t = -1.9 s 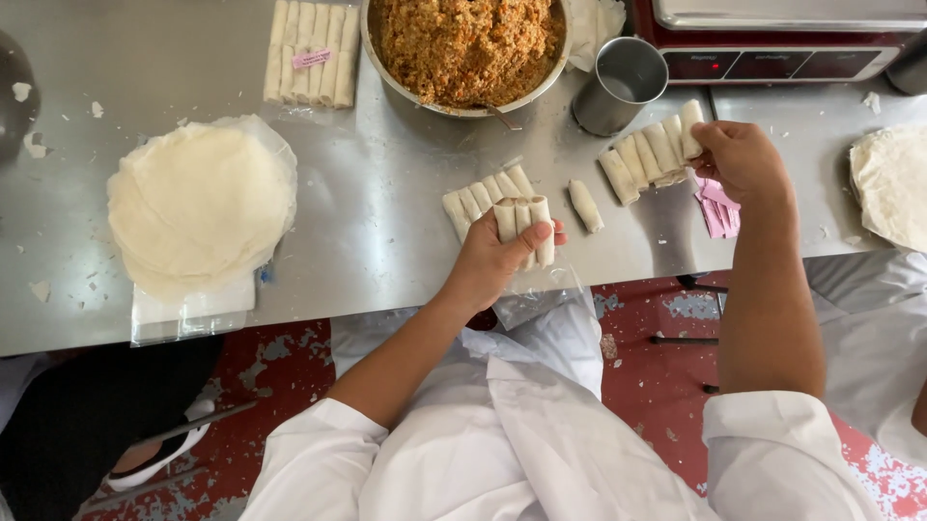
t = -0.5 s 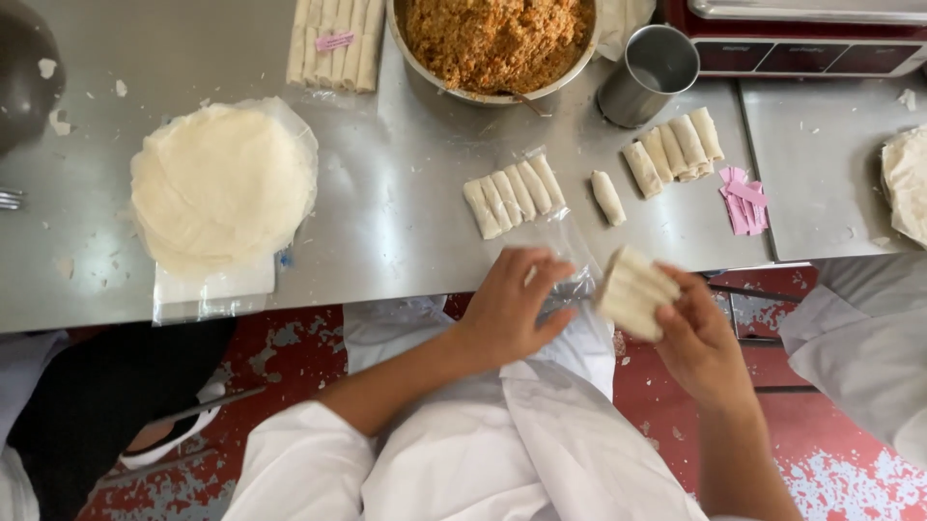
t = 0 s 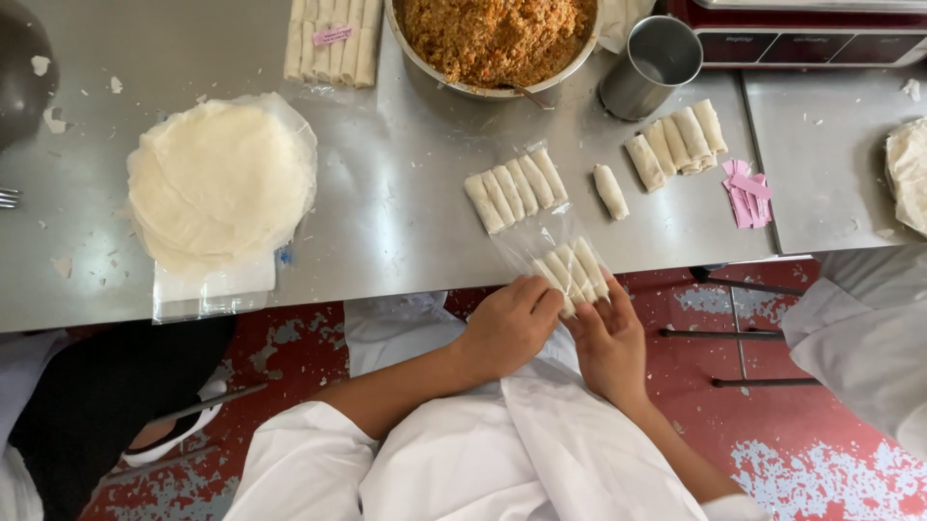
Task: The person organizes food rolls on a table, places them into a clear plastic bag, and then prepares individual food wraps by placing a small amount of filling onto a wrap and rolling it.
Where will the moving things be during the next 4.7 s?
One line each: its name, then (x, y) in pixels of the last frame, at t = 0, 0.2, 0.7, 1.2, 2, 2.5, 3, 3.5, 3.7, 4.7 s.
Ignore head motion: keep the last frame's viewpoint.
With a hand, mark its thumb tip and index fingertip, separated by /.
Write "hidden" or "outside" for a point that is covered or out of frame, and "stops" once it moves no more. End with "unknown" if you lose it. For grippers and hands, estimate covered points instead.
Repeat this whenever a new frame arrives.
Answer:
clear plastic bag of spring rolls: (532, 221) (529, 219) (524, 217) (520, 214) (524, 211) (524, 211) (524, 211) (525, 213) (527, 214) (510, 216)
bunch of spring rolls: (568, 279) (529, 245) (519, 246) hidden hidden hidden hidden hidden hidden (505, 243)
spring roll: (589, 268) (555, 236) (542, 237) hidden hidden hidden hidden hidden hidden hidden
spring roll: (645, 162) (645, 162) (645, 162) (646, 163) (532, 232) (551, 235) (605, 281) hidden hidden hidden
spring roll: (610, 191) (610, 191) (610, 191) (610, 191) (608, 188) (569, 224) (616, 264) (595, 295) hidden hidden
left hand: (555, 299)/(548, 306) (554, 301)/(544, 307) (552, 308)/(546, 307) (540, 270)/(553, 229) (537, 234)/(527, 214) (556, 242)/(548, 186) (588, 303)/(560, 214) (593, 263)/(590, 269) (596, 268)/(595, 274) (496, 286)/(514, 260)
right hand: (582, 305)/(601, 270) (556, 280)/(571, 245) (541, 280)/(553, 239) (644, 189)/(667, 180) (604, 202)/(626, 191) (573, 235)/(572, 207) (591, 299)/(618, 260) (564, 282)/(594, 276) (556, 293)/(577, 290) (568, 282)/(558, 247)

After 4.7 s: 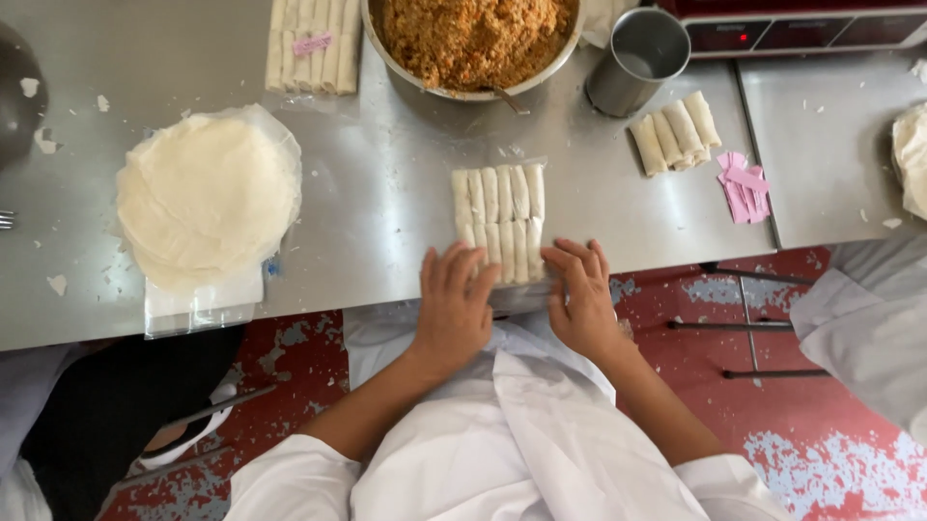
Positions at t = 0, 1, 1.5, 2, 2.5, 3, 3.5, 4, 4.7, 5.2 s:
clear plastic bag of spring rolls: (500, 224) (504, 223) (526, 242) (636, 99) outside outside outside (710, 189) (462, 241) (460, 236)
left hand: (488, 296)/(503, 269) (512, 283)/(497, 255) (502, 328)/(515, 301) (435, 263)/(449, 237) (436, 263)/(455, 243) (440, 265)/(456, 244) (441, 266)/(456, 248) (432, 270)/(447, 255) (441, 296)/(449, 280) (417, 282)/(442, 267)
right hand: (561, 289)/(549, 255) (543, 290)/(558, 285) (607, 265)/(609, 253) unknown

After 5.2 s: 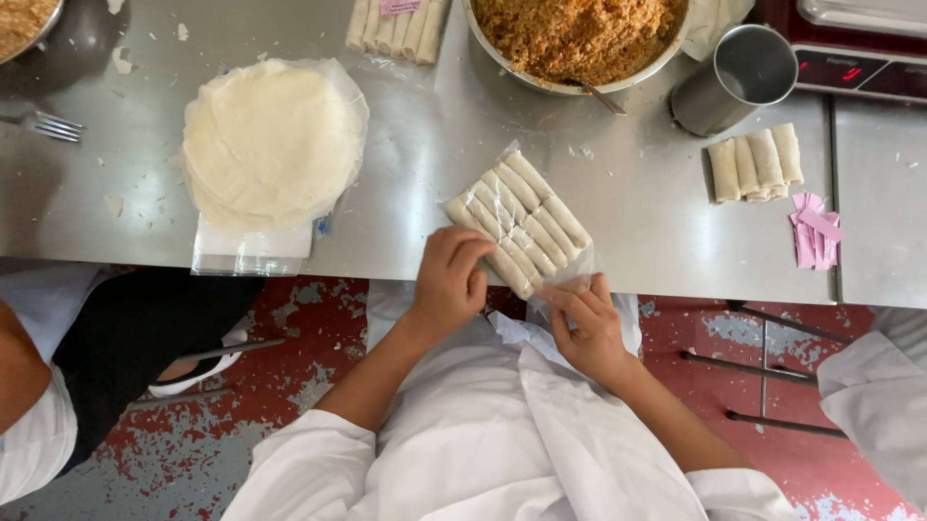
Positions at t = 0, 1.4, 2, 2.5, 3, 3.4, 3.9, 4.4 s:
spring roll: (510, 272) (869, 266) (910, 233) (799, 142) (804, 148) stops
left hand: (466, 263)/(496, 252) (461, 247)/(480, 238) stops
right hand: (560, 301)/(541, 298) (890, 294)/(864, 291) (918, 267)/(926, 266) (800, 171)/(805, 167) (804, 155)/(805, 164) (748, 160)/(790, 160) (774, 164)/(789, 188) (807, 147)/(806, 158)

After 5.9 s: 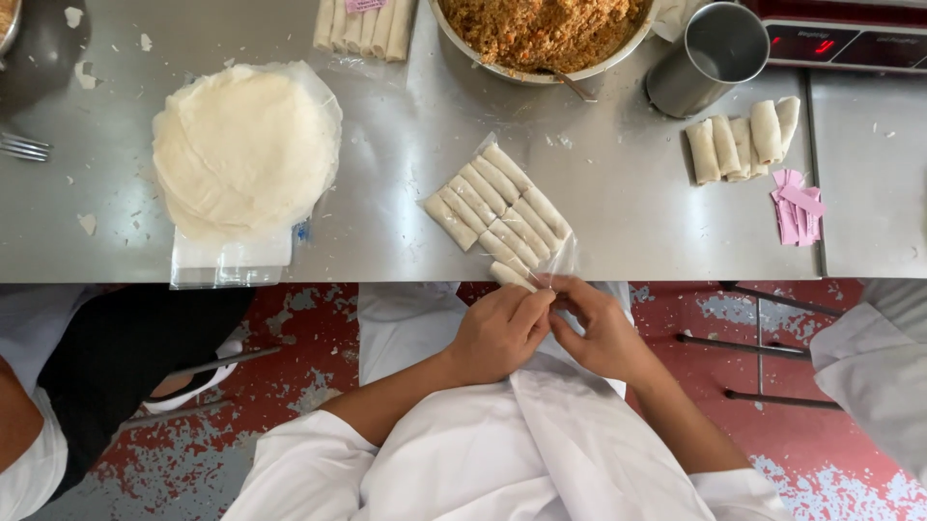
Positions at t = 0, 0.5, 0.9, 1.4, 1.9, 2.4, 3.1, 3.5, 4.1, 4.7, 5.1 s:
clear plastic bag of spring rolls: (500, 214) (497, 215) (501, 212) (509, 206) (510, 206) (497, 219) (508, 215) (499, 208) (468, 250) outside outside
spring roll: (513, 278) (494, 266) (483, 256) hidden hidden hidden hidden hidden hidden hidden hidden
pink paper label: (801, 200) (801, 200) (801, 200) (801, 200) (840, 185) (601, 282) (569, 282) (534, 219) (441, 81) outside outside
left hand: (543, 303)/(546, 308) (540, 305)/(559, 299) (544, 317)/(565, 296) (544, 274)/(548, 224) (549, 277)/(551, 235) (585, 293)/(577, 284) (555, 291)/(547, 299) (559, 283)/(566, 242) (448, 236)/(485, 216) (344, 16)/outside (336, 12)/(343, 36)
right hand: (546, 317)/(535, 282) (536, 275)/(569, 223) (530, 303)/(563, 215) (823, 225)/(829, 200) (848, 217)/(832, 218) (580, 288)/(605, 249) (561, 299)/(566, 309) (550, 256)/(545, 279) (692, 258)/(687, 240) (667, 229)/(649, 219) (667, 232)/(650, 220)

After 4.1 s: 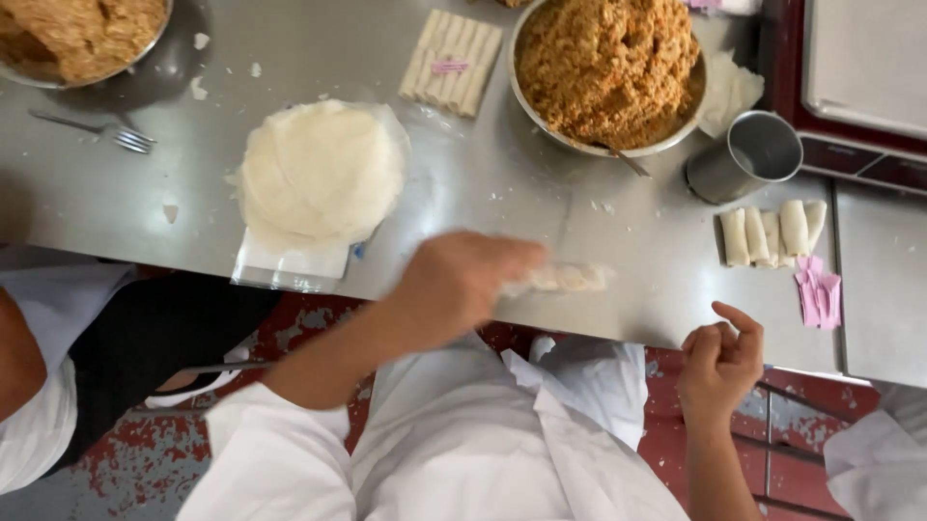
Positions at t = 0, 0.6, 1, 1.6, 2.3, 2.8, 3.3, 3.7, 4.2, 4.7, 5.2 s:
clear plastic bag of spring rolls: (550, 276) (451, 30) (447, 42) (450, 39) outside (240, 6) (255, 63) stops
pink paper label: (512, 142) (462, 49) (456, 59) (468, 59) (283, 23) (261, 22) (268, 35) stops
labelled pack of spring rolls: (450, 64) (450, 64) (450, 64) (458, 68) (287, 27) (254, 27) (260, 77) stops
thin round wrapper sheet: (320, 175) (320, 175) (320, 175) (320, 175) (320, 175) (320, 175) (346, 150) (502, 257) (546, 280) (548, 289) (547, 289)
left hand: (503, 271)/(542, 258) (428, 75)/(455, 57) (425, 71)/(426, 91) (459, 41)/(432, 53) (267, 7)/outside (346, 56)/(326, 5) (338, 137)/(315, 163) (513, 202)/(516, 204) (496, 185)/(514, 165) (562, 352)/(553, 339) (551, 317)/(533, 268)
right hand: (717, 330)/(713, 312) (694, 300)/(677, 289) (693, 303)/(678, 290) (693, 305)/(678, 293) (695, 300)/(680, 291) (695, 297)/(680, 286) (690, 304)/(675, 293) (581, 325)/(568, 263) (634, 306)/(611, 264) (703, 178)/(734, 182) (624, 232)/(628, 195)

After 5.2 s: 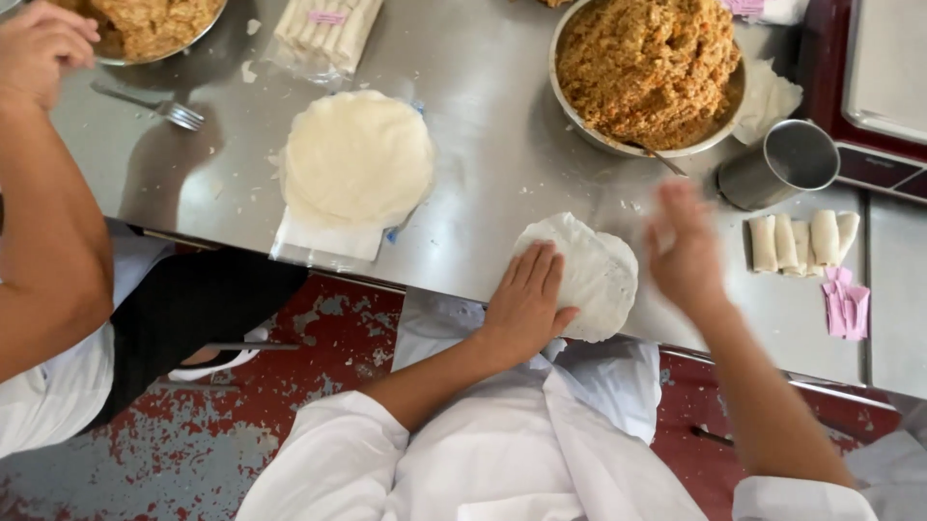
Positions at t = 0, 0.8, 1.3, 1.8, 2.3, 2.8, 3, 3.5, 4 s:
metal fork: (665, 161) (674, 152) (679, 135) (629, 152) (641, 259) (793, 215) (728, 157) (676, 132) (696, 146)
left hand: (577, 306)/(562, 257) (566, 337)/(539, 254) (544, 335)/(543, 255) (531, 329)/(544, 256) (519, 306)/(532, 312) (531, 308)/(532, 319) stops
right hand: (655, 227)/(661, 190) (674, 152)/(696, 137) (704, 169)/(691, 153) (654, 173)/(637, 164) (696, 248)/(673, 255) (817, 207)/(793, 211) (792, 150)/(772, 145) (721, 134)/(706, 134) (759, 145)/(737, 149)

